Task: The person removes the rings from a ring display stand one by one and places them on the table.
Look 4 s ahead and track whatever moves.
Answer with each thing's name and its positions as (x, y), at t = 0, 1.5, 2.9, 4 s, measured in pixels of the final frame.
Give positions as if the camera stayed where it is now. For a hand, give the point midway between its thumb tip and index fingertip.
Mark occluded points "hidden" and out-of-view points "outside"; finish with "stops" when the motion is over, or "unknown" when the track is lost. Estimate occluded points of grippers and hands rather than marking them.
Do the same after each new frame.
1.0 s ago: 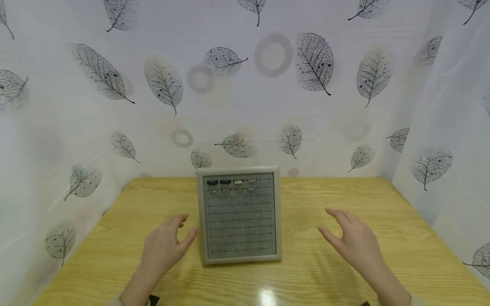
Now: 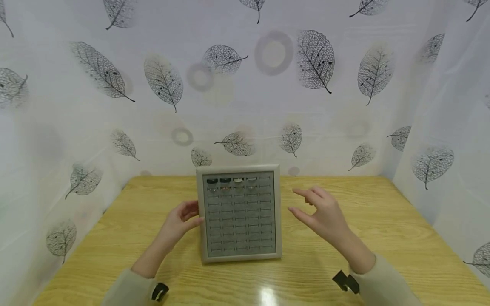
right hand: (291, 201) (258, 184) (249, 183) (255, 187)

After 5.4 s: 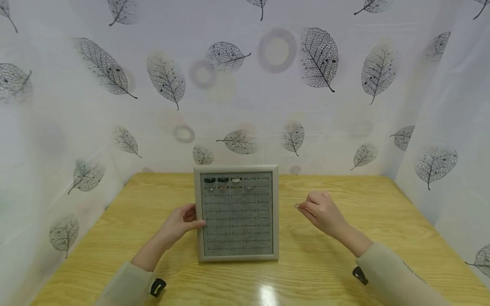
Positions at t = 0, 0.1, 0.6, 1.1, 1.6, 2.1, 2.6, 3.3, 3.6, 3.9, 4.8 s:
thin silver ring: (297, 206) (297, 206) (297, 215) (297, 226) stops
right hand: (298, 210) (299, 211) (297, 219) (296, 227) (297, 231) (298, 231) (298, 219) (287, 202) (276, 198) (261, 193) (247, 189)

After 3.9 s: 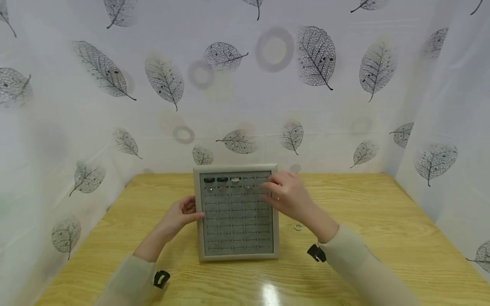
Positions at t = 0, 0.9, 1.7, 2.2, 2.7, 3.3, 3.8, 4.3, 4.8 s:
silver ring with small stone: (248, 187) (246, 187) (247, 189) (258, 193) (290, 197) (300, 212) (305, 222) (308, 226) (309, 226)
right hand: (260, 193) (246, 189) (248, 191) (258, 195) (291, 200) (301, 214) (304, 224) (308, 229) (309, 228)

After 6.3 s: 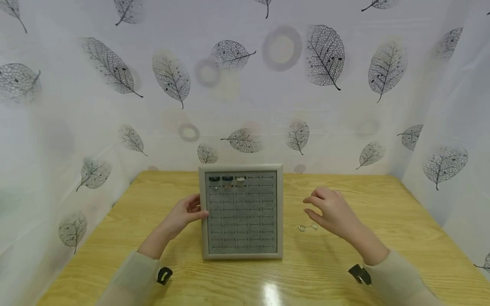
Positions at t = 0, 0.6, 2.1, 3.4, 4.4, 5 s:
gold ring with white top: (240, 178) (240, 178) (240, 178) (240, 179) (243, 178) (258, 190)
right hand: (305, 209) (282, 200) (241, 180) (240, 181) (242, 179) (258, 193)

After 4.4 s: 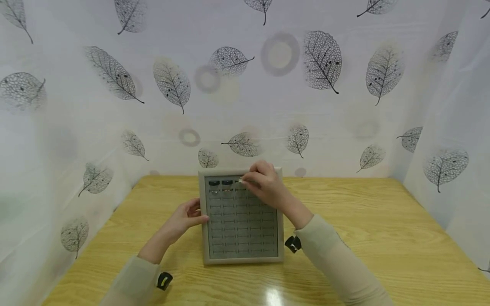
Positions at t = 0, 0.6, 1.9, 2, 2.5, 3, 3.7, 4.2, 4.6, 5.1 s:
gold ring with white top: (242, 181) (256, 193) (300, 231) (300, 233) (305, 240) stops
right hand: (241, 182) (257, 196) (299, 235) (301, 237) (306, 242) (306, 246) (302, 229) (285, 214) (266, 201) (245, 193)

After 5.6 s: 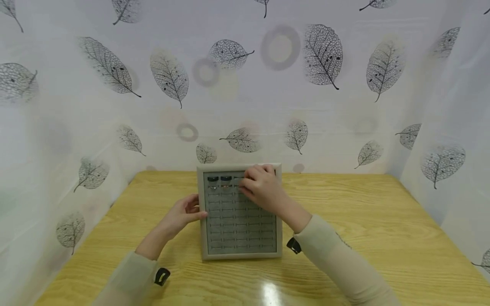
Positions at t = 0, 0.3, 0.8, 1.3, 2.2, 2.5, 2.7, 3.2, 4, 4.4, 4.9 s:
thin gold ring: (240, 186) (240, 186) (241, 186) (256, 197) (308, 220) (313, 229) (314, 232) (317, 235) (318, 237) (318, 237) hidden
right hand: (239, 188) (240, 187) (240, 188) (257, 197) (309, 223) (314, 231) (316, 234) (319, 239) (302, 222) (279, 209) (265, 201)

